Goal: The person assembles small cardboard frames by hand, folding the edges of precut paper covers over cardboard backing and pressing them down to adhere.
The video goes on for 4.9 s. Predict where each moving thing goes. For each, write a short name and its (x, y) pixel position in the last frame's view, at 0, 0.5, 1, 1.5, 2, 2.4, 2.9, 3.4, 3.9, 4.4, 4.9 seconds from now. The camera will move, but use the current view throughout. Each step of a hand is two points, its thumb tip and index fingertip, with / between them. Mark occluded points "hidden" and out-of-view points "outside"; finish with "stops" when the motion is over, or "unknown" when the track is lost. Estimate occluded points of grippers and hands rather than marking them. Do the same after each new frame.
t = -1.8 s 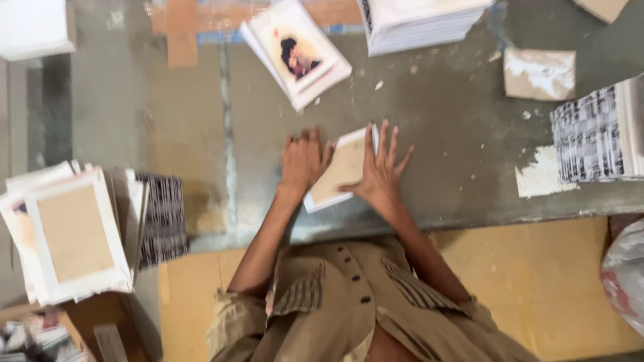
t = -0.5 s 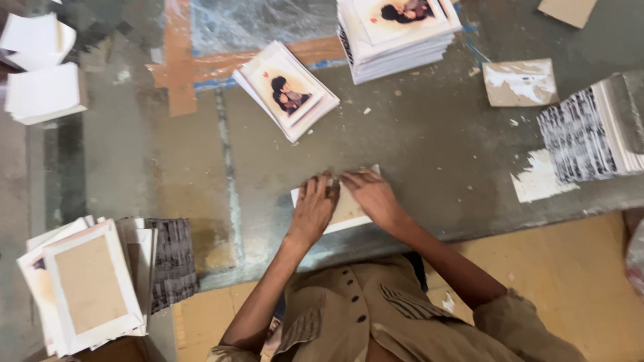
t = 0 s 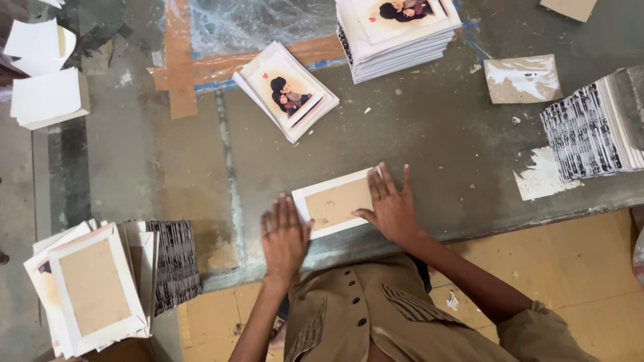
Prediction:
cardboard frame with couple-print paper cover: (339, 202) (342, 211) (344, 211) (340, 204) (339, 201) (339, 206) (339, 215) (336, 218) (339, 213) (342, 222) (335, 217)
left hand: (311, 223)/(289, 201) (328, 185)/(309, 183) (325, 214)/(331, 209) (307, 164)/(315, 172) (310, 165)/(314, 168) (311, 172)/(316, 170) (311, 179)/(310, 182) (322, 199)/(324, 176) (322, 187)/(328, 180) (354, 147)/(342, 115) (340, 125)/(326, 102)
right hand: (356, 212)/(375, 170) (334, 233)/(363, 174) (366, 186)/(359, 177) (358, 159)/(351, 167) (350, 156)/(346, 161) (352, 157)/(347, 167) (350, 183)/(346, 174) (343, 202)/(346, 176) (340, 207)/(335, 175) (341, 213)/(347, 183) (334, 212)/(370, 163)

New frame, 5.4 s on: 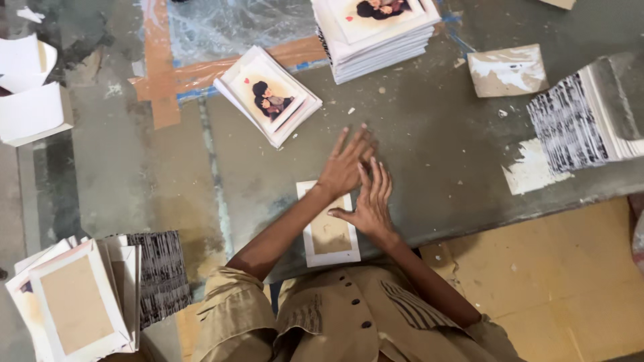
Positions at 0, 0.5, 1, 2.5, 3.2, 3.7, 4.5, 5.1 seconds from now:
cardboard frame with couple-print paper cover: (328, 223) (330, 221) (330, 224) (356, 200) (332, 210) (331, 206) (328, 229) (327, 222)
left hand: (368, 165)/(373, 139) (340, 150)/(327, 122) (350, 134)/(337, 112) (328, 237)/(327, 215) (295, 173)/(309, 182) (303, 175)/(306, 172) (317, 210)/(314, 184) (315, 207)/(320, 192)
right hand: (328, 215)/(364, 165) (328, 214)/(362, 163) (331, 215)/(364, 165) (392, 173)/(375, 162) (352, 161)/(342, 170) (343, 164)/(338, 164) (329, 219)/(325, 176) (329, 214)/(323, 184)

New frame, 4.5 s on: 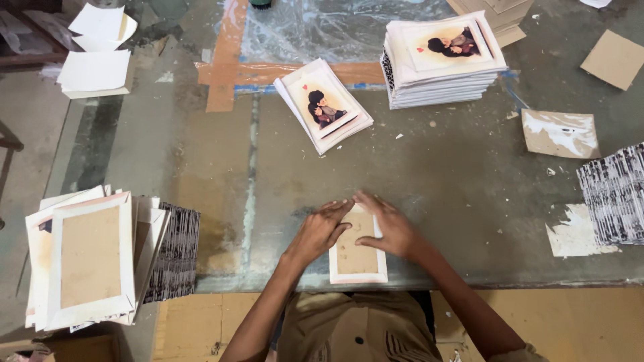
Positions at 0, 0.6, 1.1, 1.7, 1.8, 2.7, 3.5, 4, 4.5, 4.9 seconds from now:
cardboard frame with couple-print paper cover: (357, 244) (357, 237) (363, 240) (356, 239) (353, 246) (356, 235) (6, 242) (79, 259) stops
left hand: (348, 226)/(350, 200) (348, 222)/(355, 208) (321, 132)/(329, 128) (374, 185)/(371, 155) (374, 172)/(366, 143) (383, 187)/(364, 183) (105, 292)/(63, 272) (211, 227)/(208, 199) (339, 139)/(338, 125) (348, 129)/(346, 120)
right hand: (360, 236)/(364, 192) (359, 232)/(359, 201) (355, 247)/(364, 210) (348, 245)/(374, 200) (344, 247)/(380, 200) (340, 285)/(383, 219) (506, 325)/(518, 235) unknown

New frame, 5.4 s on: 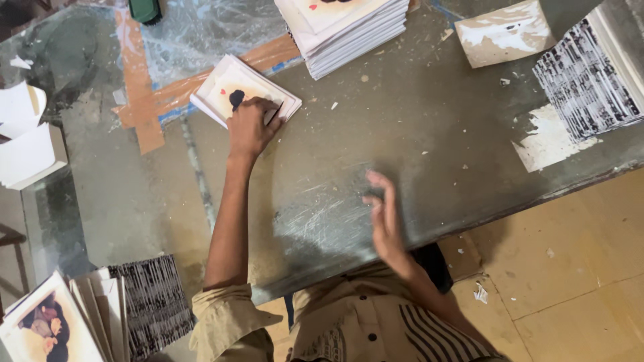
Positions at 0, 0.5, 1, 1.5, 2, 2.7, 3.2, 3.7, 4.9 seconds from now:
cardboard frame with couple-print paper cover: (245, 98) (235, 102) (317, 188) (321, 279) (311, 258) (327, 250) (321, 214) (322, 210) (339, 236)
left hand: (281, 121)/(276, 112) (260, 104)/(251, 106) (246, 180)/(255, 174) (298, 251)/(292, 199) (284, 239)/(286, 216) (314, 243)/(327, 211) (309, 204)/(311, 182) (274, 217)/(268, 194) (318, 224)/(333, 202)
right hand: (379, 205)/(373, 170) (344, 241)/(348, 219) (358, 221)/(382, 174) (340, 245)/(336, 229) (347, 234)/(343, 221) (339, 227)/(336, 208) (343, 198)/(327, 177) (352, 209)/(383, 164) (353, 212)/(346, 192)

